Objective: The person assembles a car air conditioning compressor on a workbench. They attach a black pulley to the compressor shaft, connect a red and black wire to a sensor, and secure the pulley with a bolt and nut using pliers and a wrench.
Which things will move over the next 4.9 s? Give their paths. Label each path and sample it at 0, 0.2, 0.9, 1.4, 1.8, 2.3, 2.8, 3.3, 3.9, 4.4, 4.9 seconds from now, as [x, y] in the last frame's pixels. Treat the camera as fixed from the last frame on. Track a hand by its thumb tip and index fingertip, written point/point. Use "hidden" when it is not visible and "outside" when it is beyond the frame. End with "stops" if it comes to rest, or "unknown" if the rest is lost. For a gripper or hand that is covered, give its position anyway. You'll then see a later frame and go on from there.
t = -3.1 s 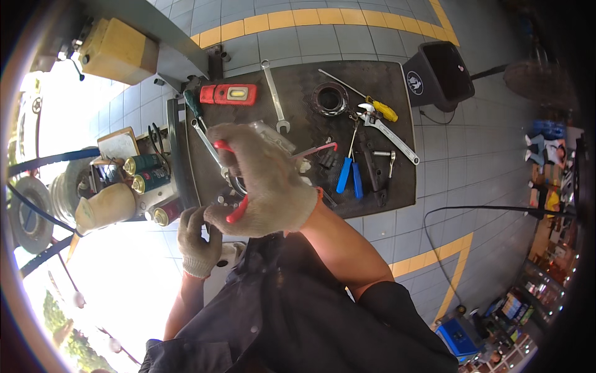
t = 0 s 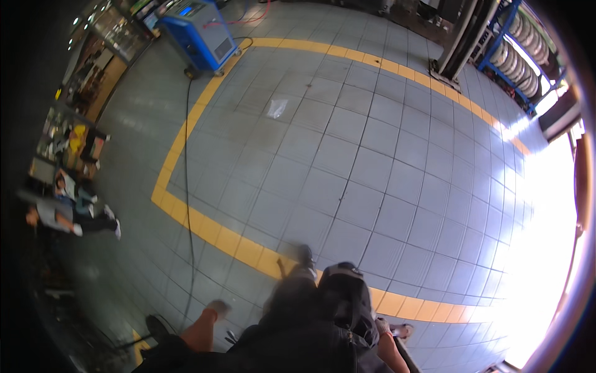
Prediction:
red-handled pliers: hidden hidden [431, 73] [419, 44] [413, 30] outside outside outside outside outside hidden
small thin blue screwdriver: hidden hidden [434, 102] hidden hidden hidden hidden outside hidden hidden hidden
left hand: [233, 313]/[228, 314] [235, 188]/[233, 191] [302, 127]/[294, 134] [347, 12]/[344, 15] [344, 17]/[342, 22] outside/[321, 2] outside outside outside outside outside
right hand: [371, 315]/[374, 317] [368, 280]/[371, 285] [424, 69]/[430, 78] [408, 97]/[413, 107] [406, 28]/[411, 33] outside outside outside outside outside outside

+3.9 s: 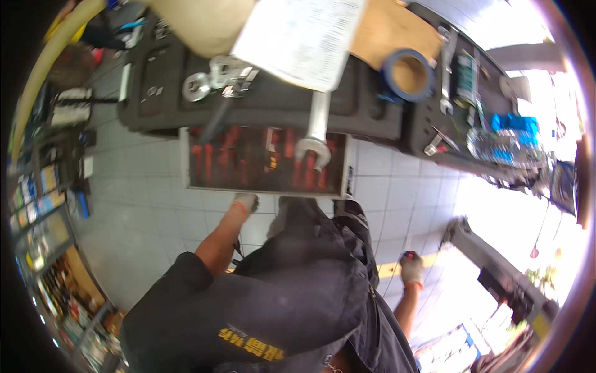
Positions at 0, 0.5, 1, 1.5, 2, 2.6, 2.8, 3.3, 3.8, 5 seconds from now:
red-handled pliers: [410, 256] [368, 307] hidden hidden hidden [386, 288] [368, 303] [319, 301] [284, 297] [280, 365]
large blue-handled screwdriver: hidden hidden hidden [299, 177] [299, 177] [307, 179] [329, 196] [375, 231] [405, 254] [370, 350]
deep beige drawer of mixed tools: hidden [256, 135] [268, 139] [267, 162] [270, 164] [270, 164] [270, 164] [321, 128] hidden hidden
left hand: [256, 197]/[255, 199] [255, 123]/[269, 116] [268, 144]/[276, 145] [278, 191]/[279, 202] [237, 182]/[238, 187] [300, 178]/[301, 174] [291, 170]/[289, 169] [323, 166]/[327, 156] [403, 247]/[407, 239] [370, 347]/[373, 345]
right hand: [402, 259]/[402, 258] [364, 304]/[362, 304] [356, 310]/[355, 310] [380, 294]/[379, 295] [386, 283]/[384, 285] [378, 289]/[377, 289] [363, 304]/[360, 305] [259, 262]/[255, 260] [285, 294]/[284, 294] [286, 365]/[284, 362]

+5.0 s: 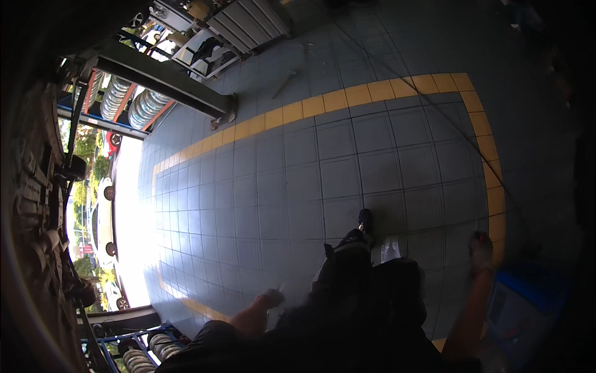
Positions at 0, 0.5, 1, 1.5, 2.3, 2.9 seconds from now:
red-handled pliers: [480, 238] [427, 101] [363, 25] [253, 5] [237, 7] outside
large blue-handled screwdriver: [277, 292] [273, 89] [265, 123] [226, 25] [193, 2] outside
small thin blue screwdriver: hidden hidden [341, 10] [243, 5] [223, 7] outside
left hand: [282, 300]/[279, 302] [285, 103]/[281, 110] [272, 128]/[270, 134] [234, 29]/[234, 33] [198, 7]/[199, 6] outside
right hand: [469, 241]/[468, 241] [399, 216]/[401, 220] [356, 29]/[361, 32] [251, 6]/[254, 8] [233, 9]/[237, 9] outside

